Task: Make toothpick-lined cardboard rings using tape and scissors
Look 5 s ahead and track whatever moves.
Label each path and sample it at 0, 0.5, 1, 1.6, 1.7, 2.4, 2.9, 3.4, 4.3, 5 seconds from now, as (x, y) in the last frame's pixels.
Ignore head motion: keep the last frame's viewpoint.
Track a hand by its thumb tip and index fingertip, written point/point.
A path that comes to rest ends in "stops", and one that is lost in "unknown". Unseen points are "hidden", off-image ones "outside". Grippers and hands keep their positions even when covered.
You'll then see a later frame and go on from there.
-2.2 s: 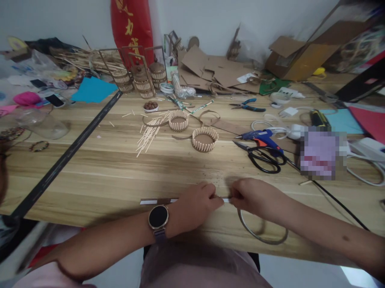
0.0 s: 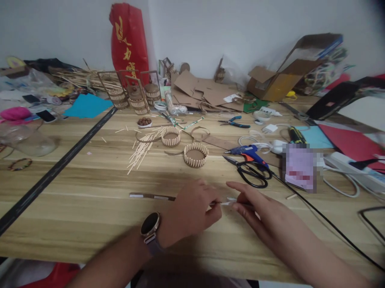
cardboard strip with white tape patches: (173, 198) (173, 196) (163, 168) (172, 185) (175, 186) (213, 170) (208, 153) (192, 147) (199, 155) (182, 152)
thin roll of double-sided tape: (240, 203) (239, 199) (249, 205) (226, 174) stops
black scissors: (247, 170) (247, 170) (247, 170) (247, 170) (247, 170) (247, 170) (245, 169) (255, 193) (222, 186) (215, 191)
left hand: (216, 204)/(216, 210) (214, 205)/(214, 212) (177, 164)/(183, 170) (218, 205)/(240, 190) (223, 213)/(245, 198) (219, 197)/(224, 186) (218, 189)/(228, 173) (202, 166)/(204, 153) (208, 173)/(205, 179) (193, 165)/(195, 173)
right hand: (238, 202)/(227, 188) (239, 209)/(226, 196) (249, 230)/(239, 225) (228, 205)/(223, 213) (229, 207)/(225, 216) (223, 197)/(220, 205) (252, 174)/(243, 166) (235, 187)/(232, 170) (206, 181)/(213, 171) (200, 193)/(202, 178)

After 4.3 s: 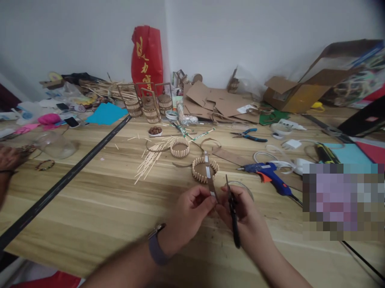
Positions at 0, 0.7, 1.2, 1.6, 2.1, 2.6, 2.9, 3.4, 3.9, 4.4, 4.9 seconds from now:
cardboard strip with white tape patches: (208, 172) (189, 169) (192, 170) (191, 168) (190, 170) (190, 170) (193, 170) (195, 173) (192, 172) (192, 171) (196, 174)
black scissors: (233, 212) (223, 217) (224, 219) (223, 219) (223, 220) (222, 217) (223, 218) (222, 217) (221, 218) (221, 215) (223, 218)
left hand: (218, 195)/(214, 200) (201, 185)/(203, 193) (201, 185)/(201, 194) (201, 185)/(201, 193) (201, 184)/(198, 193) (200, 183)/(199, 192) (205, 187)/(204, 197) (203, 183)/(201, 193) (206, 186)/(202, 196) (205, 184)/(201, 194) (207, 187)/(205, 197)
right hand: (215, 203)/(222, 192) (208, 217)/(210, 199) (207, 219)/(209, 203) (207, 219)/(208, 204) (208, 218)/(208, 207) (207, 220)/(207, 207) (208, 220)/(209, 207) (207, 218)/(209, 206) (208, 222)/(210, 207) (206, 218)/(208, 206) (211, 222)/(211, 212)

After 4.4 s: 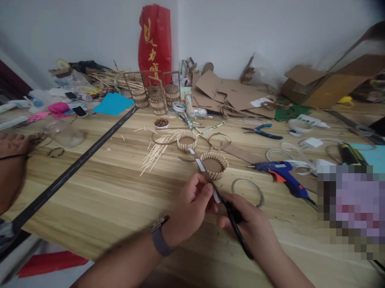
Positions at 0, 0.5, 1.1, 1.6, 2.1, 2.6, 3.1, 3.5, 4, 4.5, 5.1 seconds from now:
cardboard strip with white tape patches: (201, 166) (204, 170) (201, 170) (199, 165) (201, 167) (202, 167) (206, 168) (202, 176) (207, 179) (208, 181) (212, 184)
black scissors: (232, 216) (234, 219) (232, 222) (233, 222) (234, 222) (233, 222) (236, 222) (231, 225) (237, 226) (237, 227) (236, 223)
left hand: (214, 182)/(209, 191) (217, 184)/(214, 195) (206, 177)/(205, 188) (209, 179)/(205, 192) (212, 181)/(208, 194) (215, 184)/(211, 195) (219, 189)/(215, 198) (205, 178)/(201, 188) (213, 185)/(209, 195) (213, 186)/(210, 196) (217, 190)/(213, 199)
right hand: (215, 217)/(216, 204) (221, 223)/(218, 210) (218, 226)/(214, 209) (220, 228)/(212, 209) (220, 227)/(212, 211) (222, 230)/(212, 211) (220, 227)/(216, 214) (207, 225)/(213, 214) (227, 234)/(212, 210) (228, 236)/(209, 209) (228, 231)/(212, 214)

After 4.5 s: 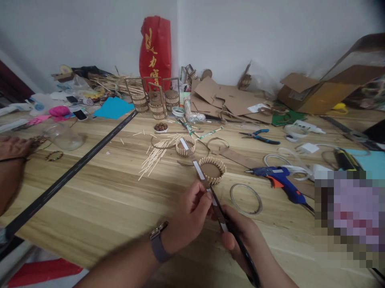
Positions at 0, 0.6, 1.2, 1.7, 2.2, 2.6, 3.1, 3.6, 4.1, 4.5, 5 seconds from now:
cardboard strip with white tape patches: (206, 186) (210, 189) (210, 191) (211, 193) (211, 199) (212, 200) (217, 205) (218, 206) (212, 209) (214, 209) (218, 212)
left hand: (211, 191)/(208, 201) (215, 196)/(211, 204) (214, 195)/(211, 205) (206, 184)/(204, 199) (207, 187)/(205, 199) (210, 190)/(207, 202) (214, 192)/(211, 203) (216, 197)/(216, 206) (205, 186)/(201, 200) (209, 190)/(203, 204) (213, 194)/(210, 206)
right hand: (225, 242)/(206, 215) (225, 238)/(210, 219) (229, 236)/(221, 233) (225, 236)/(214, 226) (226, 234)/(209, 223) (225, 241)/(213, 227) (227, 232)/(212, 225) (228, 230)/(215, 228) (223, 239)/(213, 230) (223, 233)/(213, 227) (225, 233)/(215, 227)

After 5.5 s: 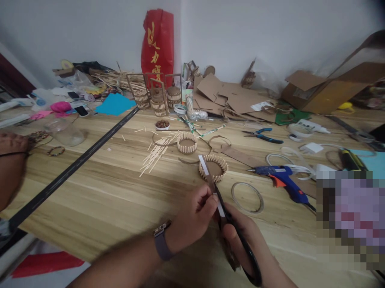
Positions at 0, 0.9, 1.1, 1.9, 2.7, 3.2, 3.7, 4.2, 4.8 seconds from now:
cardboard strip with white tape patches: (221, 211) (220, 220) (223, 223) (220, 226) (222, 226) (225, 232) (225, 235) (225, 241) (226, 239)
left hand: (216, 194)/(213, 207) (208, 187)/(205, 201) (211, 190)/(210, 204) (204, 181)/(202, 191) (208, 183)/(205, 192) (215, 189)/(211, 198) (215, 194)/(212, 202) (208, 185)/(203, 196) (211, 188)/(205, 198)
right hand: (225, 230)/(209, 216) (220, 232)/(216, 228) (223, 230)/(209, 219) (218, 228)/(210, 221) (220, 229)/(218, 226) (221, 226)/(218, 224) (224, 224)/(213, 223) (225, 230)/(216, 229) (225, 228)/(220, 232)

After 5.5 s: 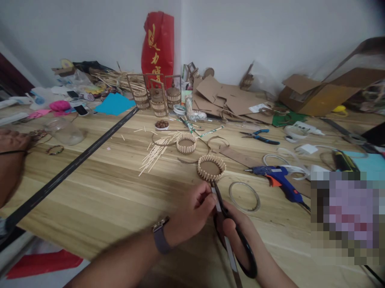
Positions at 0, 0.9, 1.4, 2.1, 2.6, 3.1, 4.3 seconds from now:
cardboard strip with white tape patches: (226, 238) (233, 245) (241, 249) (259, 197) (262, 201) (259, 211) (259, 210)
black scissors: (230, 223) (278, 198) (280, 206) stops
left hand: (215, 194)/(211, 203) (214, 193)/(208, 204) (220, 198)/(214, 206) (230, 218)/(223, 226) (221, 207)/(220, 215) (221, 212)/(224, 220) (229, 217)/(225, 218)
right hand: (226, 221)/(215, 222) (279, 202)/(275, 189) (242, 209)/(233, 197) (230, 206)/(229, 217) (225, 206)/(226, 215) (229, 211)/(233, 226) (231, 213)/(238, 227)

